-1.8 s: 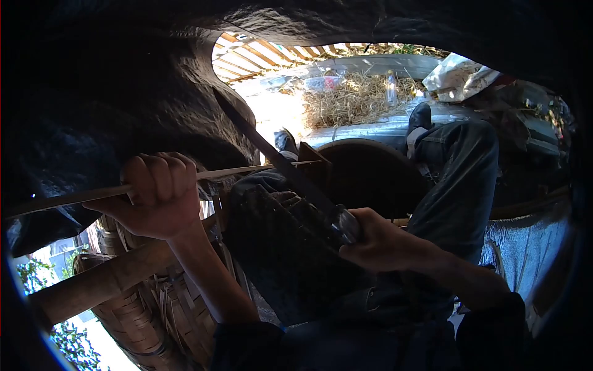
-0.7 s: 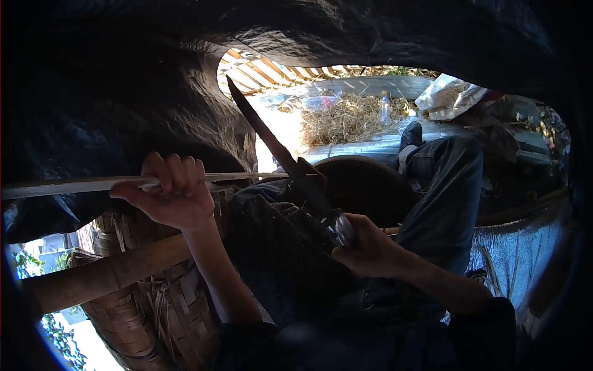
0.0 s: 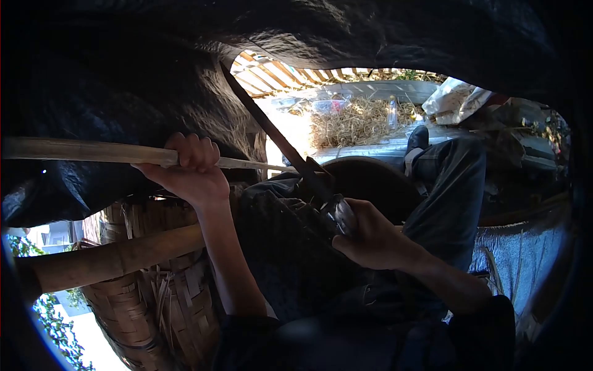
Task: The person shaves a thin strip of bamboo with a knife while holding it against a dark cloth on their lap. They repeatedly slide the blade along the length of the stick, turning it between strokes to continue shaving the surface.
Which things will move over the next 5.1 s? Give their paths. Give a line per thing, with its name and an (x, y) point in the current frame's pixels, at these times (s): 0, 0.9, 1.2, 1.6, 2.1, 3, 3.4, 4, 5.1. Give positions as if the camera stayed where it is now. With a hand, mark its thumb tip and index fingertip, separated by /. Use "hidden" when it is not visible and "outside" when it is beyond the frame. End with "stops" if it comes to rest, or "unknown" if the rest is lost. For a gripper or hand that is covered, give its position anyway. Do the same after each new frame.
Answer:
thin bamboo strip: (162, 157) (164, 150) (158, 151) (157, 167) (165, 163) (190, 272) (280, 189) (269, 108) (302, 220)
long steel knife: (300, 165) (308, 161) (307, 173) (294, 187) (316, 183) (350, 170) (404, 138) (413, 117) (315, 164)
left hand: (129, 165)/(182, 164) (133, 160)/(182, 157) (159, 154)/(175, 143) (166, 163)/(180, 161) (177, 160)/(188, 156) (193, 263)/(216, 274) (237, 186)/(266, 184) (232, 118)/(252, 105) (280, 294)/(280, 277)
right hand: (338, 237)/(335, 224) (342, 233)/(335, 222) (344, 251)/(338, 236) (324, 254)/(321, 244) (341, 250)/(341, 241) (346, 214)/(354, 217) (389, 182)/(388, 184) (394, 148)/(396, 152) (298, 226)/(296, 222)

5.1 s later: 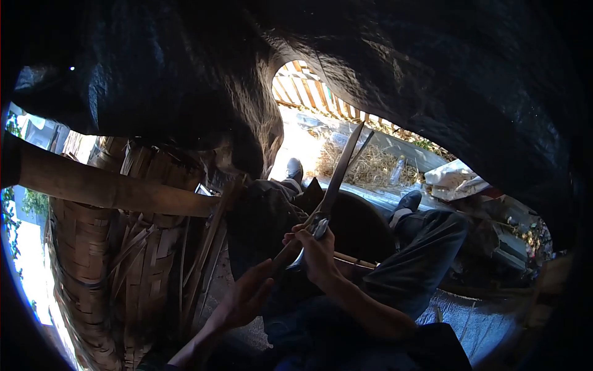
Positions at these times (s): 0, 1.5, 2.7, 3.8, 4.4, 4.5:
thin bamboo strip: (309, 225) (267, 255) (260, 260) stops
long steel knife: (335, 185) (282, 255) (275, 253) (276, 255) (272, 234) (276, 225)
left hand: (271, 280)/(271, 266) (258, 285)/(267, 296) (251, 284)/(259, 294) (249, 287)/(253, 299) (250, 282)/(253, 294) (247, 289)/(250, 300)
right hand: (300, 230)/(300, 226) (314, 280)/(320, 264) (298, 272)/(323, 272) (294, 270)/(322, 273) (292, 248)/(319, 253) (292, 238)/(318, 244)

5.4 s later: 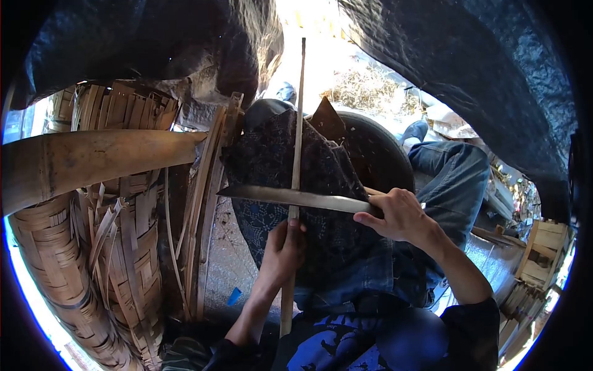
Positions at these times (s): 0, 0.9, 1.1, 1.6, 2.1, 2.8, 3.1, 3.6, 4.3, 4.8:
thin bamboo strip: (295, 202) (287, 213) (286, 214) (297, 207) (302, 223) (287, 220) (284, 227) (298, 237) (283, 212) (281, 224)
long steel knife: (315, 200) (296, 185) (294, 189) (312, 175) (303, 157) (300, 162) (290, 153) (301, 138) (300, 167) (297, 166)
left hand: (293, 218)/(304, 231) (286, 231)/(296, 242) (285, 235)/(294, 246) (295, 219)/(305, 228) (302, 242)/(310, 252) (287, 239)/(297, 250) (285, 251)/(295, 263) (297, 266)/(305, 276) (283, 249)/(292, 261) (280, 260)/(291, 275)
right hand: (355, 218)/(380, 216) (330, 202)/(360, 210) (327, 206)/(361, 207) (342, 190)/(380, 194) (327, 177)/(356, 193) (321, 182)/(352, 187) (310, 168)/(340, 174) (322, 160)/(341, 158) (329, 194)/(353, 187) (329, 188)/(359, 187)

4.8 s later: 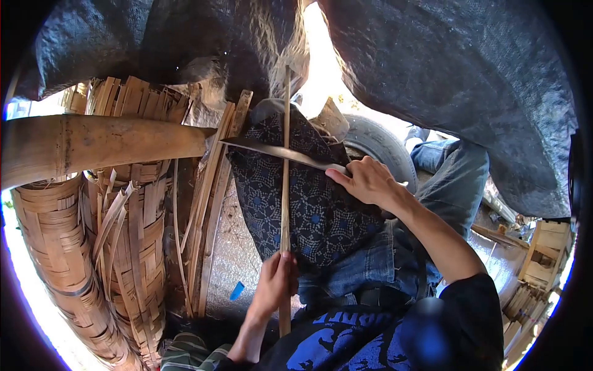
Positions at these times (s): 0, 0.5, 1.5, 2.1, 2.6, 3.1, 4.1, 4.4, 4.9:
thin bamboo strip: (285, 213) (293, 208) (293, 204) (290, 219) (287, 215) (285, 229) (296, 212) (296, 225) (294, 193)
long steel knife: (301, 159) (313, 144) (306, 158) (299, 160) (302, 151) (299, 154) (313, 159) (314, 127) (311, 161)
left hand: (283, 247)/(294, 264) (288, 243)/(295, 270) (290, 239)/(295, 262) (288, 255)/(293, 277) (282, 253)/(289, 277) (283, 269)/(291, 288) (293, 241)/(299, 250) (292, 261)/(299, 269) (285, 213)/(301, 223)
right hand: (332, 179)/(361, 179) (342, 174)/(354, 170) (332, 174)/(363, 183) (321, 171)/(350, 181) (333, 170)/(349, 177) (326, 172)/(353, 177) (336, 171)/(362, 181) (330, 147)/(353, 157) (342, 179)/(364, 198)

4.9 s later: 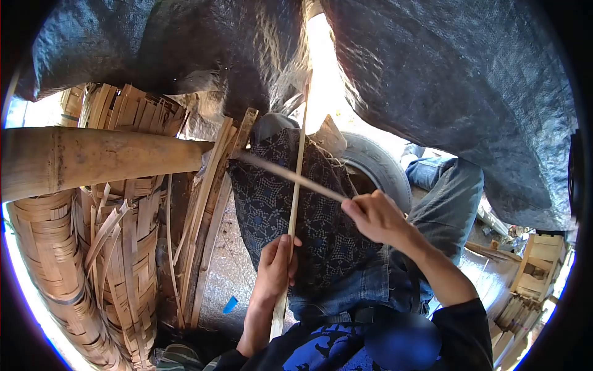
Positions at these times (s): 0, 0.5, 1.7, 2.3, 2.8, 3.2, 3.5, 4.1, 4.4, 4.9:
thin bamboo strip: (293, 215) (292, 225) (302, 213) (297, 212) (294, 216) (295, 217) (296, 220) (293, 211) (284, 218) (281, 218)
long steel knife: (310, 184) (303, 193) (308, 187) (304, 185) (304, 188) (305, 193) (301, 184) (300, 171) (287, 178) (299, 165)
left hand: (284, 235)/(299, 245) (283, 239)/(298, 245) (304, 222)/(297, 224) (296, 220)/(298, 222) (294, 223)/(292, 225) (297, 225)/(291, 228) (296, 230)/(291, 233) (293, 219)/(295, 222) (283, 225)/(287, 227) (279, 232)/(275, 227)
right hand: (342, 204)/(362, 221) (328, 210)/(355, 217) (331, 205)/(360, 213) (323, 199)/(355, 209) (330, 205)/(357, 213) (329, 209)/(359, 214) (318, 197)/(346, 206) (318, 185)/(349, 197) (306, 188)/(335, 197) (323, 196)/(349, 197)

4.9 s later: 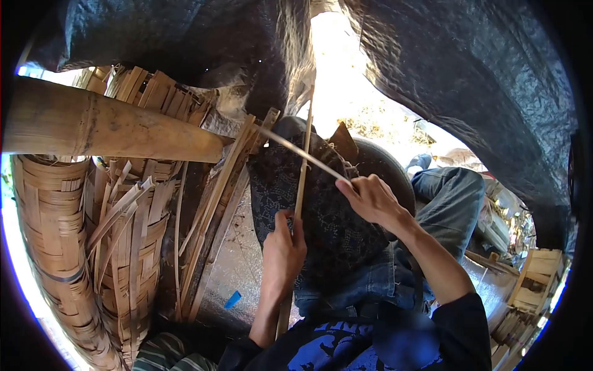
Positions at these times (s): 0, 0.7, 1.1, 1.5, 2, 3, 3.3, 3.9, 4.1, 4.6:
thin bamboo strip: (298, 209) (306, 218) (306, 211) (301, 221) (304, 218) (303, 227) (304, 239) (301, 204) (305, 199) (301, 210)
long steel knife: (317, 162) (311, 176) (315, 167) (306, 176) (319, 178) (319, 160) (323, 137) (327, 167) (320, 178) (313, 183)
left hand: (296, 221)/(291, 218) (308, 231)/(301, 228) (305, 222)/(299, 218) (302, 233)/(296, 230) (305, 231)/(299, 227) (301, 246)/(294, 242) (303, 259)/(295, 255) (297, 211)/(304, 225) (300, 204)/(312, 221) (297, 214)/(307, 230)
right hand: (338, 191)/(361, 195) (328, 189)/(351, 201) (330, 181)/(355, 191) (323, 185)/(349, 195) (337, 193)/(360, 203) (334, 174)/(355, 190) (342, 155)/(344, 146) (355, 192)/(364, 202) (347, 198)/(364, 213) (335, 197)/(355, 201)

